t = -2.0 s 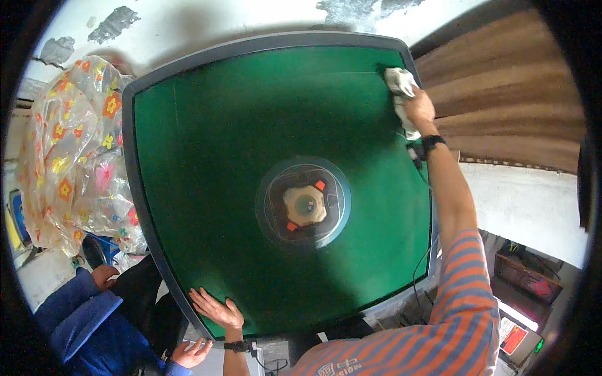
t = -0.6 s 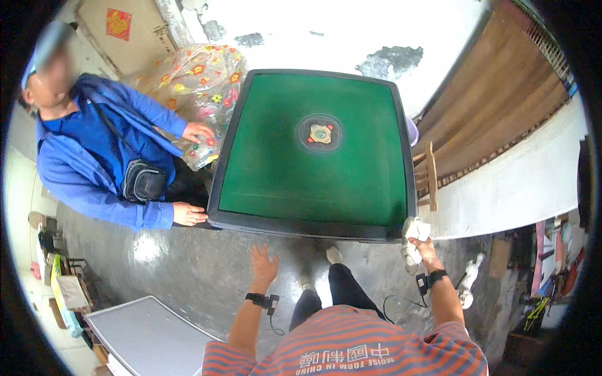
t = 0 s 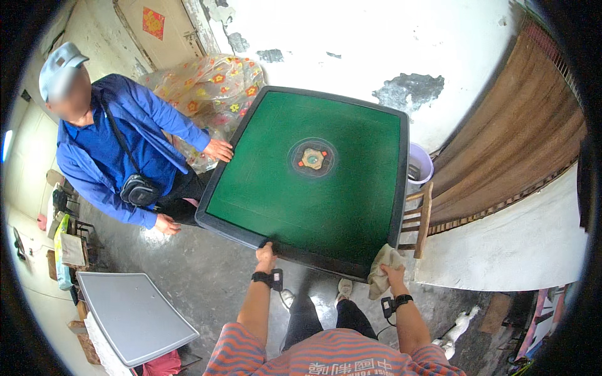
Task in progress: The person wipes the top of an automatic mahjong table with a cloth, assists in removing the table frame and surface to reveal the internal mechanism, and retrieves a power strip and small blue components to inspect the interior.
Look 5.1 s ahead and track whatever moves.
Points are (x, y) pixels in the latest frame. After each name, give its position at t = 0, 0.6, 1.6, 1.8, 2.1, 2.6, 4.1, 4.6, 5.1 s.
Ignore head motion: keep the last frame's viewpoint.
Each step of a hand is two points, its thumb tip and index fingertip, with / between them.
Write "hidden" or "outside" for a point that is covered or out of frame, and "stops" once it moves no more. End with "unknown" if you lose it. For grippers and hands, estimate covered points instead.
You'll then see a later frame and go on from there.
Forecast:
white cleaning cloth: (384, 267) (391, 270) (389, 245) (401, 236) (415, 278) (411, 290) (374, 329) (379, 313) (372, 319)
dark square table rim frame: (309, 176) (308, 176) (280, 147) (265, 141) (144, 314) stops
wooden chair with cream cushion: (418, 220) (418, 220) (418, 220) (418, 220) (418, 220) (418, 220) (432, 236) stops
left hand: (272, 240)/(271, 244) (210, 210)/(197, 213) (215, 220)/(225, 217) (226, 222)/(234, 215) (265, 258)/(270, 256) (291, 316)/(292, 314) (379, 332)/(364, 330) (386, 319)/(368, 315) (378, 323)/(359, 321)
right hand: (381, 265)/(391, 259) (384, 267)/(395, 264) (388, 238)/(389, 234) (401, 231)/(401, 226) (417, 272)/(415, 270) (414, 280)/(410, 280) (461, 237)/(460, 240) (461, 248)/(460, 250) (459, 245)/(462, 241)

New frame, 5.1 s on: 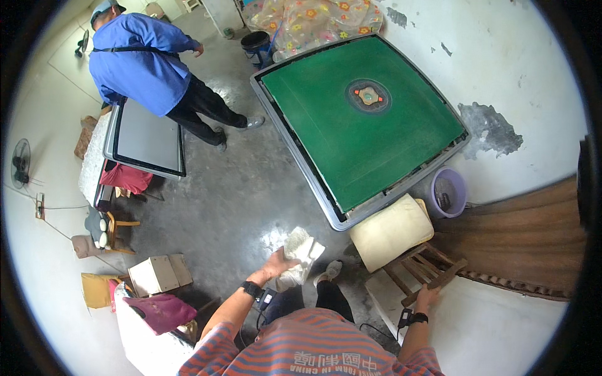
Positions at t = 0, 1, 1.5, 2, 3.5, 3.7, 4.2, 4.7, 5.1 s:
white cleaning cloth: (299, 255) (399, 139) (353, 93) (348, 92) (384, 104) (391, 149) (417, 193) (385, 224) (366, 241)
green felt tabletop panel with gray underside: (360, 109) (360, 109) (360, 109) (360, 109) (360, 109) (360, 109) (360, 112) (364, 97) (362, 85)
left hand: (299, 261)/(289, 247) (325, 184)/(315, 167) (334, 164)/(317, 146) (334, 167)/(317, 148) (335, 163)/(318, 145) (333, 161)/(317, 142) (311, 165)/(305, 165) (310, 154)/(311, 154) (302, 110)/(305, 105)
right hand: (421, 283)/(427, 284) (397, 139)/(407, 128) (354, 99)/(355, 90) (358, 95)/(355, 89) (385, 100)/(390, 97) (391, 139)/(394, 135) (423, 185)/(420, 185) (393, 223)/(394, 220) (373, 241)/(376, 237)

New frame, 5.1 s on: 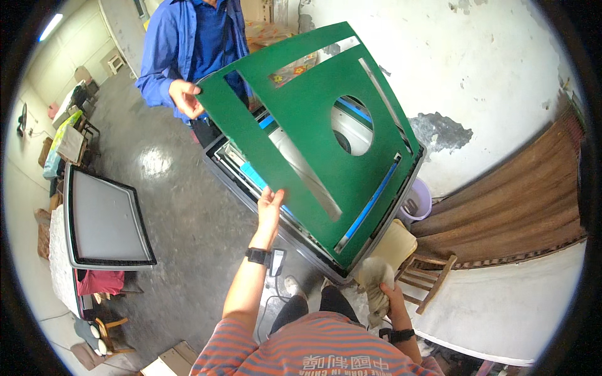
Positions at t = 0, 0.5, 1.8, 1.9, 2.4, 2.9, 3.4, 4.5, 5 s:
white cleaning cloth: (375, 285) (400, 267) (453, 318) (447, 320) (422, 315) (335, 244) (291, 201) (329, 211) (295, 246)
green felt tabletop panel with gray underside: (327, 141) (373, 132) (471, 206) (469, 205) (468, 210) (466, 201) stops
left hand: (281, 189)/(281, 181) (335, 208)/(328, 205) (429, 297)/(439, 278) (428, 298)/(439, 278) (384, 304)/(395, 283) (252, 297)/(252, 287) (246, 292)/(246, 285) (256, 255)/(256, 249) (245, 272)/(245, 265)
right hand: (383, 284)/(381, 277) (409, 271)/(405, 255) (467, 315)/(449, 298) (466, 317)/(448, 299) (425, 314)/(422, 304) (337, 245)/(353, 231) (293, 204)/(297, 194) (328, 204)/(334, 202) (294, 243)/(303, 232)

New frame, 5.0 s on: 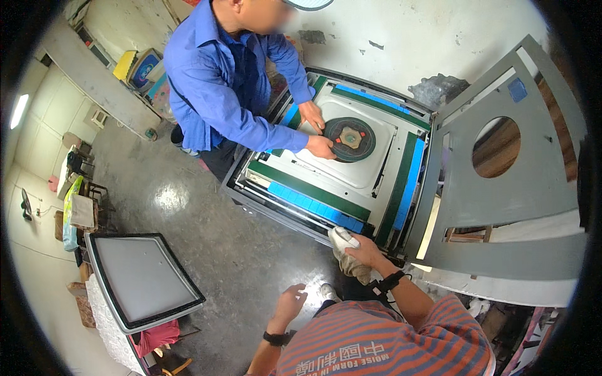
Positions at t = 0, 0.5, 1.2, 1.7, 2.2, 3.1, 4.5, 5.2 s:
white cleaning cloth: (346, 252) (353, 277) (381, 278) (381, 249) (321, 296) (318, 301) (325, 293) (328, 295)
left hand: (306, 294)/(303, 286) (308, 317)/(306, 309) (329, 316)/(326, 308) (328, 323)/(324, 315) (327, 310)/(330, 302) (327, 317)/(317, 307) (332, 312)/(322, 300) (333, 314)/(324, 303)
right hand: (345, 250)/(349, 235) (352, 277)/(357, 260) (380, 280)/(385, 261) (381, 242)/(381, 235) (323, 294)/(318, 285) (442, 354)/(440, 347) (440, 350)/(443, 343) (444, 346)/(450, 341)

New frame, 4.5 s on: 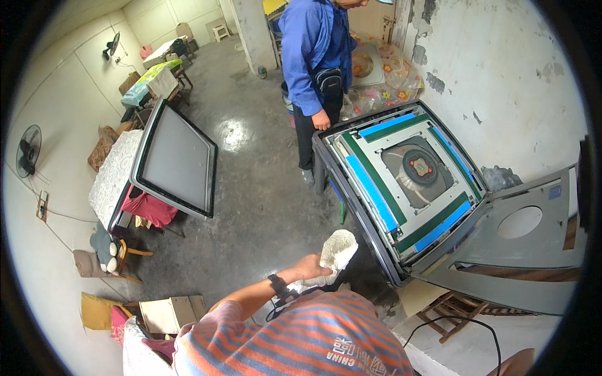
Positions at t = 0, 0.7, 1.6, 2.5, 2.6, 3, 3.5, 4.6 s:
white cleaning cloth: (337, 254) (336, 258) (326, 255) (354, 270) (367, 276) (370, 256) (375, 294) (378, 291)
left hand: (331, 272)/(328, 260) (330, 275)/(327, 264) (321, 274)/(318, 263) (341, 279)/(337, 263) (322, 262)/(317, 246) (332, 274)/(331, 262) (309, 289)/(306, 279) (319, 283)/(316, 274)
right hand: (435, 302)/(437, 301) (438, 303)/(441, 307) (361, 274)/(365, 276) (361, 264)/(362, 263) (372, 266)/(376, 268) (372, 249)/(378, 241) (373, 291)/(381, 281) (375, 292)/(384, 283)

